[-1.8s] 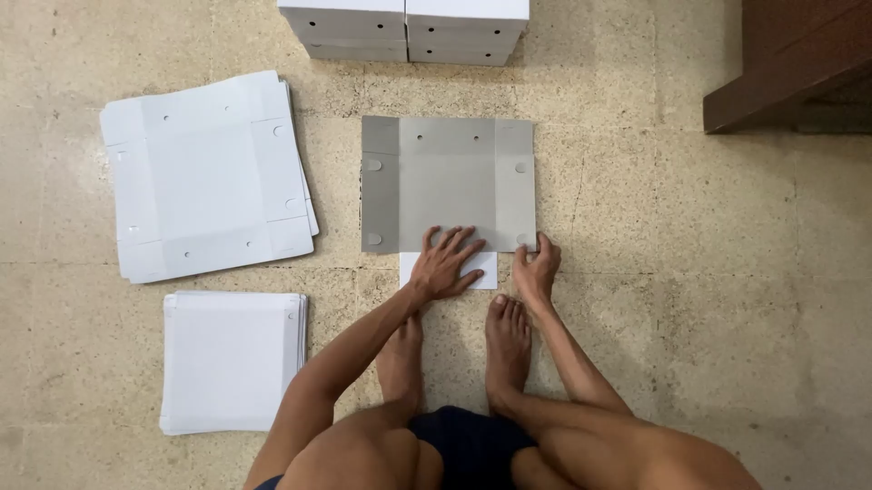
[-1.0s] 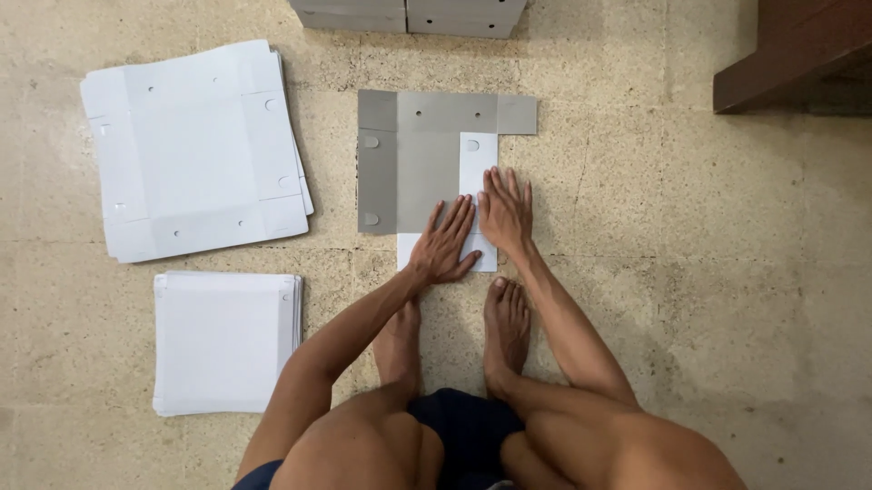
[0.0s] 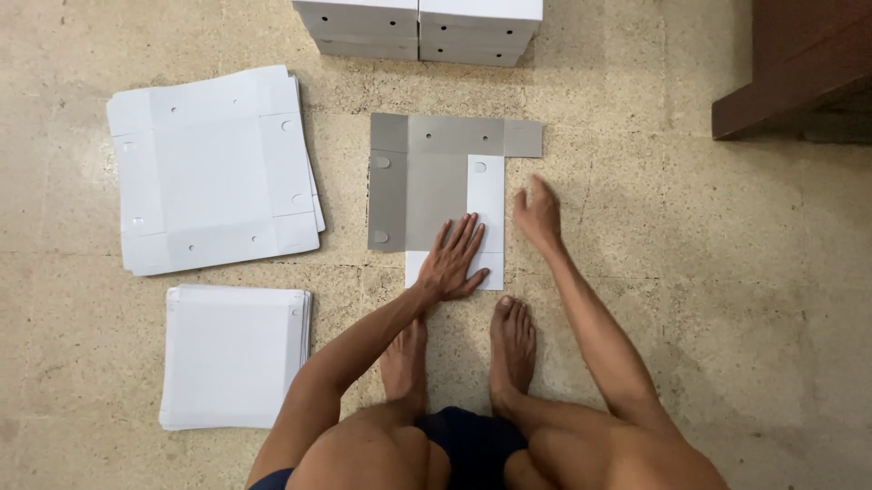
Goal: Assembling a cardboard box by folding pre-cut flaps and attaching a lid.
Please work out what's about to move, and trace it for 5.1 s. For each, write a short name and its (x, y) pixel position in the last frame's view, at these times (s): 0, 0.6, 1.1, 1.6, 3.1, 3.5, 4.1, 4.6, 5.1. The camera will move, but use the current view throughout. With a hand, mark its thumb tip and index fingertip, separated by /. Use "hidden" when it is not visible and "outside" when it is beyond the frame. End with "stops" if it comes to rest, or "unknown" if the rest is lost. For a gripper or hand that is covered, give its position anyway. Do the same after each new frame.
left hand: (485, 270)/(482, 225) (482, 271)/(480, 228) (480, 271)/(474, 227) (480, 268)/(465, 227) (432, 263)/(431, 235) (424, 213)/(423, 183) (426, 185)/(421, 157) (413, 249)/(415, 218) (418, 193)/(391, 169)
right hand: (519, 193)/(531, 180) (472, 176)/(490, 153) (471, 169)/(485, 143) (471, 155)/(479, 125) (424, 275)/(440, 230) stops

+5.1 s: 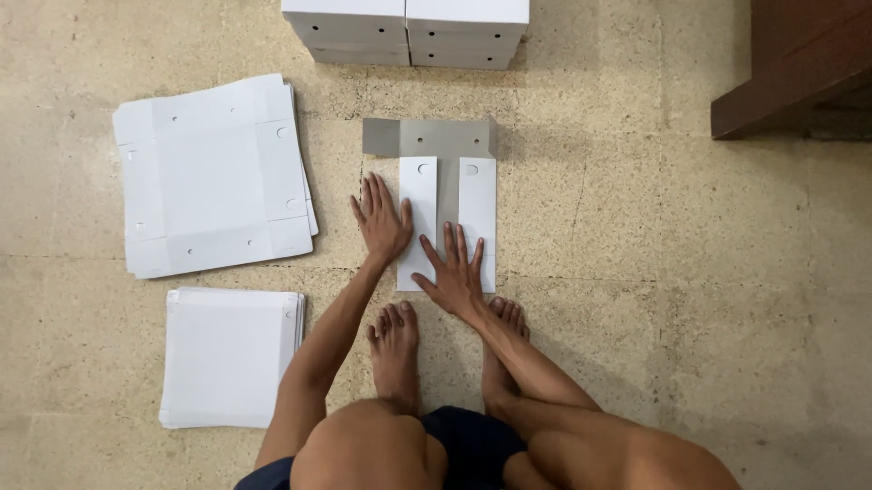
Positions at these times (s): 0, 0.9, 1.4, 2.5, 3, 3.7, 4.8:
left hand: (406, 200)/(380, 176) (421, 144)/(402, 119) (416, 162)/(403, 118) (403, 169)/(399, 136) (410, 173)/(412, 152) (407, 185)/(405, 145) (503, 162)/(500, 164)
right hand: (413, 273)/(423, 237) (410, 275)/(420, 234) (454, 185)/(502, 144) (489, 150)/(509, 135) (500, 177)/(491, 152) (500, 178)/(491, 150) (496, 178)/(497, 138)

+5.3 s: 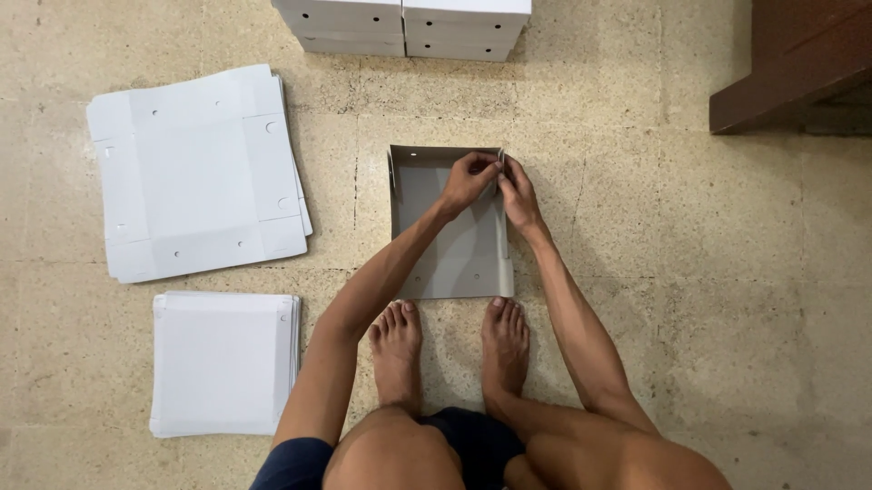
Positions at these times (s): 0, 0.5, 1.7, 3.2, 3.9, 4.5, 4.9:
grey and white cardboard box: (448, 216) (452, 217) (446, 217) (436, 185) (443, 218) (445, 238) (444, 239)
left hand: (504, 167)/(498, 162) (498, 169)/(498, 165) (491, 165)/(487, 156) (516, 219)/(512, 201) (412, 282)/(410, 252) (395, 295)/(386, 299) (394, 290)/(387, 295)
right hand: (498, 174)/(497, 150) (511, 163)/(509, 174) (501, 165)/(496, 172) (527, 182)/(526, 178) (512, 259)/(528, 233) (505, 278)/(509, 297) (504, 278)/(507, 297)

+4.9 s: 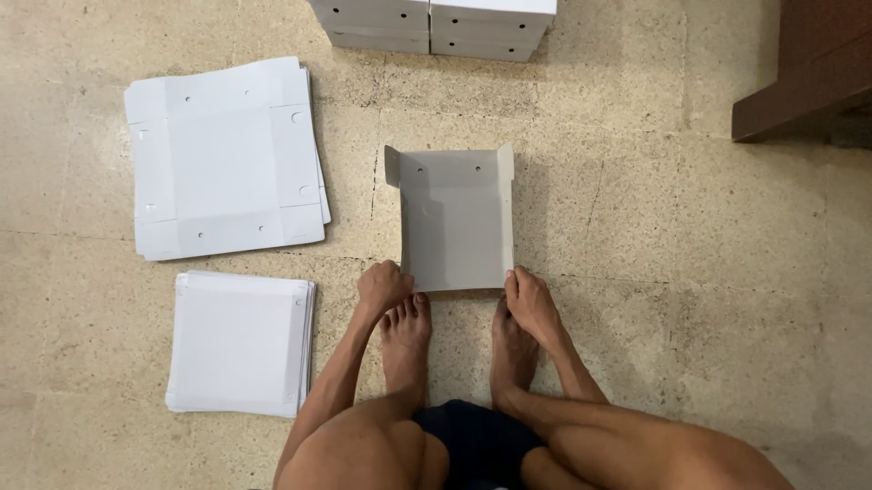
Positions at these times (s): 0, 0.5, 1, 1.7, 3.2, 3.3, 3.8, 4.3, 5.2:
left hand: (403, 281)/(396, 286) (402, 279)/(392, 283) (428, 248)/(416, 260) (494, 289)/(500, 282) (481, 277)/(478, 262) (441, 253)/(431, 238) (400, 281)/(398, 284) (397, 280)/(394, 283) (439, 158)/(428, 173)
right hand: (513, 272)/(515, 292) (513, 273)/(514, 294) (507, 274)/(511, 292) (516, 272)/(508, 277) (504, 277)/(511, 300) (504, 281)/(512, 302) (504, 286)/(519, 294) (504, 285)/(519, 292) (504, 160)/(502, 182)

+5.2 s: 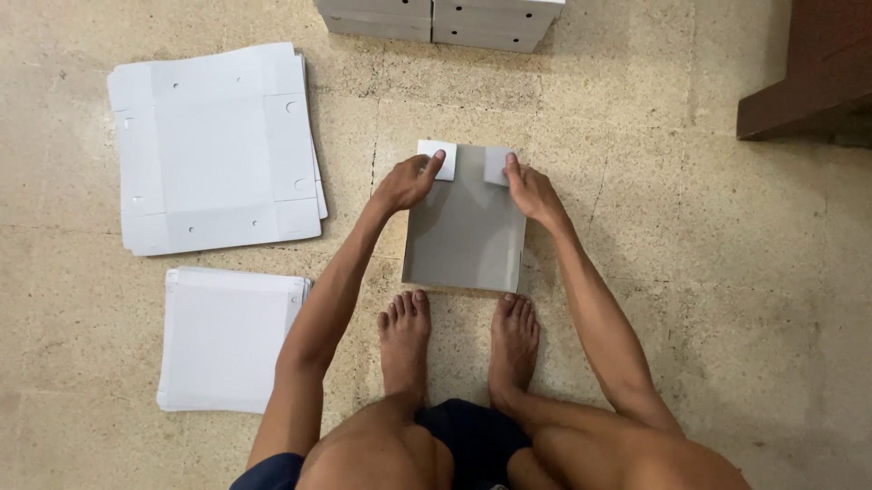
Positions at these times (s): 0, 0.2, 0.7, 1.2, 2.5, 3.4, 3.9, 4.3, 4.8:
left hand: (441, 153)/(428, 167) (459, 151)/(429, 167) (445, 169)/(435, 164) (440, 169)/(437, 171) (444, 137)/(438, 135) (414, 204)/(426, 169) (421, 204)/(435, 174) (423, 196)/(435, 173) (425, 195)/(434, 177)
right hand: (509, 158)/(505, 178) (491, 147)/(509, 188) (493, 163)/(507, 170) (487, 175)/(505, 181) (494, 152)/(509, 149) (516, 211)/(516, 180) stops

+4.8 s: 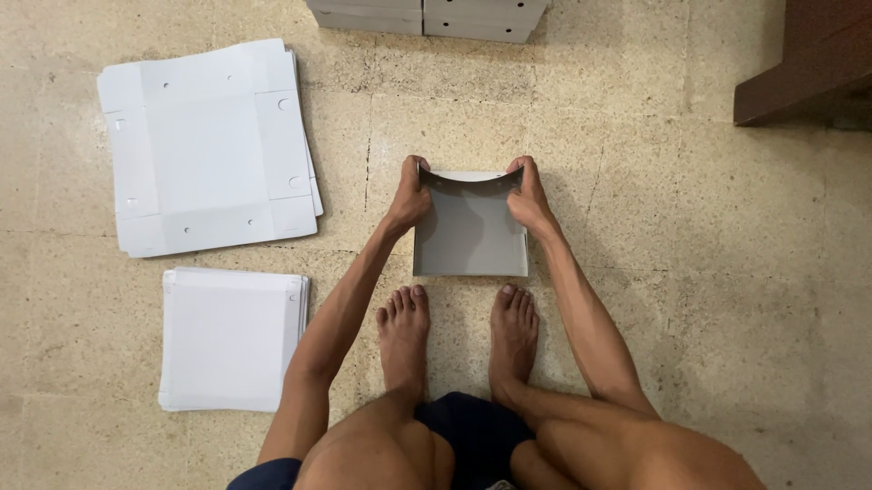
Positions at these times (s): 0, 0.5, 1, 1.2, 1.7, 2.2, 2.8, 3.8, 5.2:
left hand: (422, 188)/(431, 169) (456, 184)/(469, 173) (528, 179)/(521, 179) (528, 178)/(518, 175) (526, 185)/(523, 177) (514, 185)/(514, 181) (512, 194)/(514, 183) (506, 181)/(511, 187) (402, 201)/(410, 167)
right hand: (518, 198)/(508, 173) (519, 193)/(511, 167) (514, 203)/(520, 146) (523, 184)/(529, 151) (532, 183)/(525, 176) (532, 180)/(525, 188) (525, 182)/(519, 189) (513, 176)/(505, 193) (507, 187)/(497, 170)

